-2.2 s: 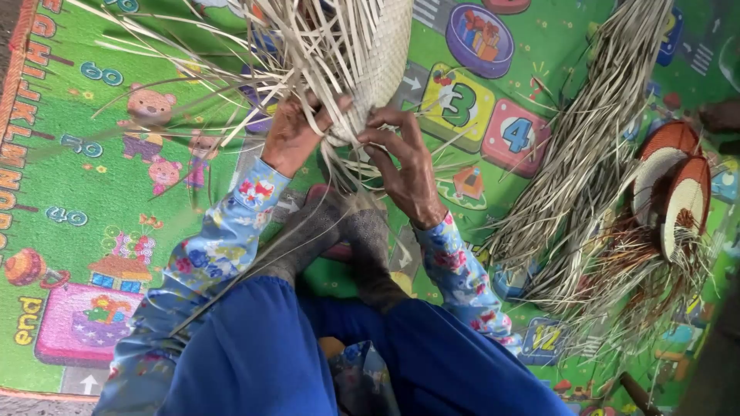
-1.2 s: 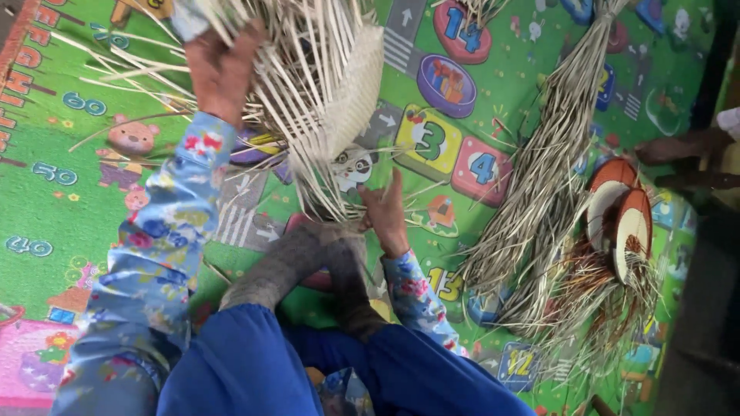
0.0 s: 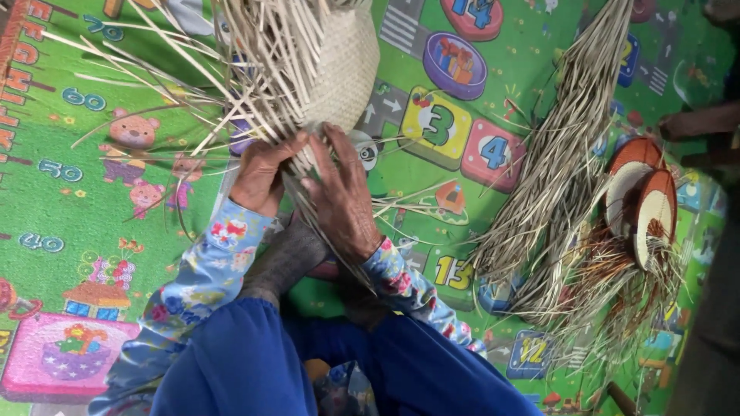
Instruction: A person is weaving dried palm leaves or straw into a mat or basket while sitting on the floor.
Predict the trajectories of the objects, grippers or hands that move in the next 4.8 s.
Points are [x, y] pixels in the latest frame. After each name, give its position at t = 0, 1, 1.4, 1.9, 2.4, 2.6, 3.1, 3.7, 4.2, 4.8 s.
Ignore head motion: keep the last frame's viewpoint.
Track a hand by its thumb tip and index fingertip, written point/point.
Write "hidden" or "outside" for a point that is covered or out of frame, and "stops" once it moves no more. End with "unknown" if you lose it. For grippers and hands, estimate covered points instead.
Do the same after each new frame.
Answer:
partly woven straw basket: [318, 69] [327, 88] [334, 80] [338, 86] [339, 89] [336, 92] [330, 93] [332, 91] stops
left hand: [314, 138]/[313, 134] [322, 118]/[297, 94] [312, 220]/[310, 217] [310, 141]/[314, 142] [318, 154]/[324, 152] [320, 158]/[328, 156] [331, 157]/[338, 151] [333, 160]/[338, 155] [331, 154]/[342, 169] [323, 150]/[332, 162]
right hand: [310, 178]/[314, 135] [232, 263]/[213, 233] [337, 126]/[332, 121] [370, 129]/[365, 126] [355, 167]/[354, 143] [334, 159]/[325, 152] [320, 148]/[317, 144] [325, 151]/[323, 147] [339, 164]/[330, 165] [338, 173]/[342, 177]

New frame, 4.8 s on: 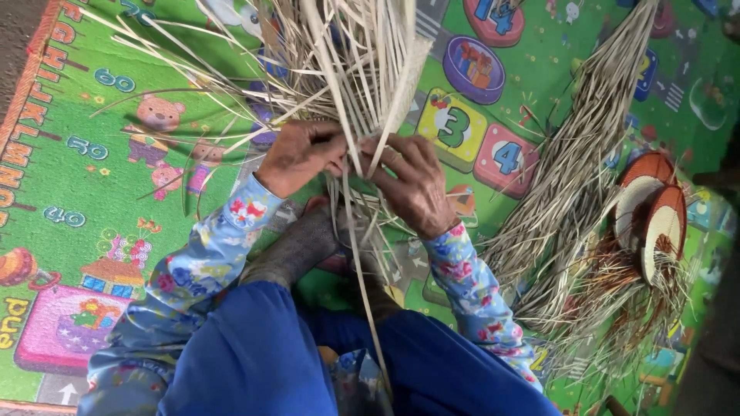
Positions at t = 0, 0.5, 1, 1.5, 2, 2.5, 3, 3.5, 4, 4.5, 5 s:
partly woven straw basket: [364, 83] [365, 81] [366, 84] [362, 80] [357, 79] [347, 90] [343, 67] [349, 84] [356, 91] [363, 86] [364, 86]
left hand: [346, 142]/[353, 154] [352, 147]/[365, 139] [356, 141]/[355, 155] [353, 137]/[345, 138] [353, 132]/[313, 164] [351, 145]/[349, 159] [343, 128]/[323, 153] [364, 126]/[352, 114] [354, 141]/[334, 141] [360, 151]/[352, 151] [362, 135]/[349, 120]
right hand: [361, 164]/[364, 168] [361, 139]/[366, 136] [365, 150]/[358, 143] [363, 137]/[360, 122] [377, 152]/[359, 152] [379, 98]/[371, 75] [358, 138]/[360, 127] [350, 157]/[357, 148] [467, 183]/[434, 197] [359, 156]/[354, 133] [364, 134]/[364, 130]

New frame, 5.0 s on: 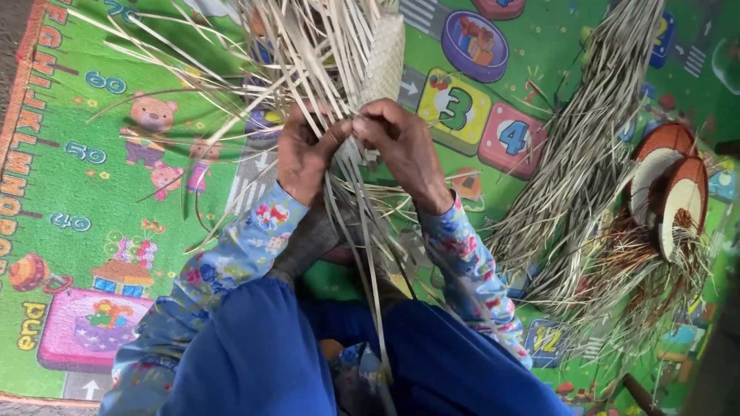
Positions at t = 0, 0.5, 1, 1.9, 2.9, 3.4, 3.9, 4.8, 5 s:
left hand: [352, 124]/[337, 109] [295, 135]/[301, 101] [296, 146]/[305, 132] [330, 134]/[335, 143] [342, 142]/[357, 135] [347, 149]/[357, 139] [349, 145]/[359, 163] [314, 166]/[332, 156] [335, 146]/[351, 146]
right hand: [352, 123]/[352, 120] [346, 224]/[327, 189] [360, 123]/[360, 121] [376, 124]/[374, 120] [346, 138]/[339, 128] [343, 141]/[340, 134] [356, 173]/[350, 159] [367, 151]/[352, 150] [368, 123]/[355, 115]

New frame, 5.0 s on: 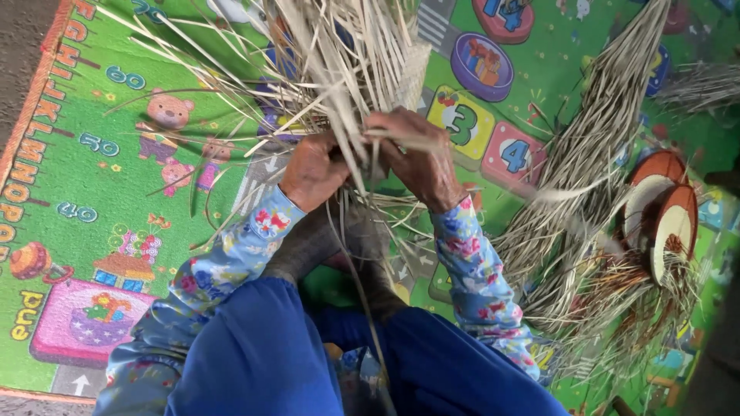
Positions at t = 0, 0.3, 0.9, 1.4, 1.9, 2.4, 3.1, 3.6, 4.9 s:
left hand: [347, 150]/[363, 152] [346, 148]/[356, 150] [356, 144]/[356, 146] [356, 152]/[361, 151] [351, 148]/[355, 138] [356, 165]/[353, 152] [338, 127]/[341, 119] [296, 135]/[328, 112] [355, 118]/[328, 161]
right hand: [381, 130]/[369, 122] [378, 160]/[371, 168] [369, 136]/[368, 122] [377, 166]/[368, 161] [375, 162]/[365, 157] [367, 103]/[362, 108] [336, 186]/[352, 133] [344, 182]/[355, 156] [319, 213]/[316, 214]

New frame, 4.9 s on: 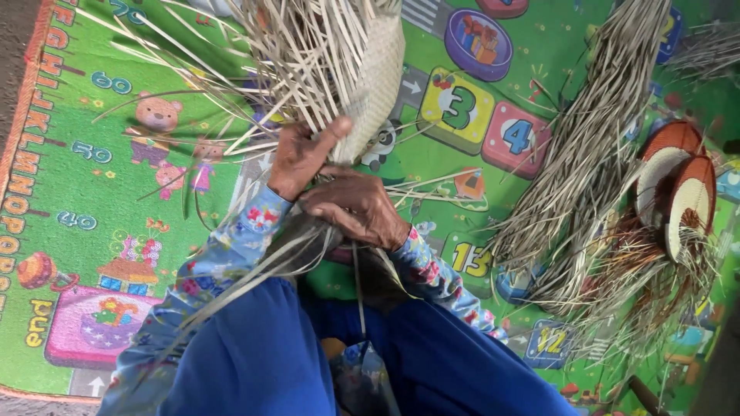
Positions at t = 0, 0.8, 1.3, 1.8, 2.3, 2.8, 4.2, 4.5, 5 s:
partly woven straw basket: [349, 72] [337, 53] [332, 49] [329, 45] [336, 42] [329, 49] [339, 62] stops
left hand: [342, 108]/[318, 154] [353, 96]/[355, 86] [341, 97]/[342, 97] [334, 102]/[312, 87] [317, 118]/[311, 63] [279, 90]/[270, 80] [320, 122]/[325, 123] [320, 125]/[325, 126] [328, 122]/[324, 116]
right hand: [308, 208]/[306, 209] [404, 197]/[390, 206] [341, 112]/[323, 106] [345, 104]/[332, 96] [301, 114]/[305, 124] [316, 99]/[313, 99] [347, 134]/[349, 107] [322, 118]/[324, 113] [326, 112]/[324, 116]

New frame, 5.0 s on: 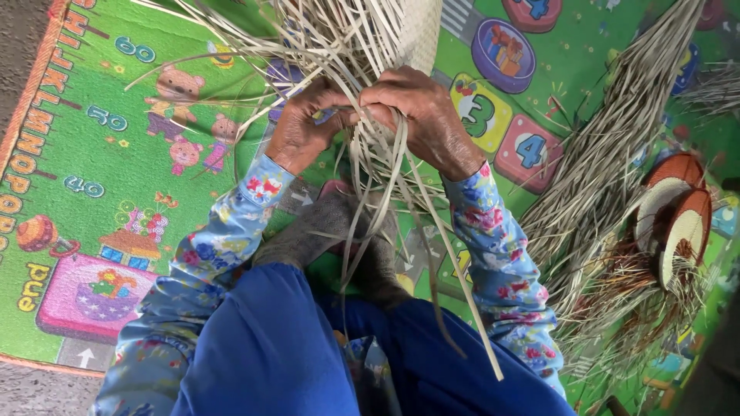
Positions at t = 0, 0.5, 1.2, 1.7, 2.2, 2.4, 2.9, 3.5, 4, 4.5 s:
left hand: [360, 114]/[357, 107] [353, 120]/[364, 127] [349, 119]/[360, 120] [359, 118]/[366, 118] [356, 108]/[357, 105] [358, 110]/[360, 109] [365, 119]/[367, 115] [355, 107]/[359, 105] [343, 105]/[346, 111] [368, 117]/[360, 123]
right hand: [366, 104]/[362, 107] [365, 114]/[363, 114] [366, 118]/[365, 115] [361, 98]/[358, 93] [379, 135]/[366, 129] [381, 123]/[367, 122] [364, 100]/[361, 85] [367, 114]/[364, 105] [369, 114]/[361, 111] [399, 49]/[392, 61]

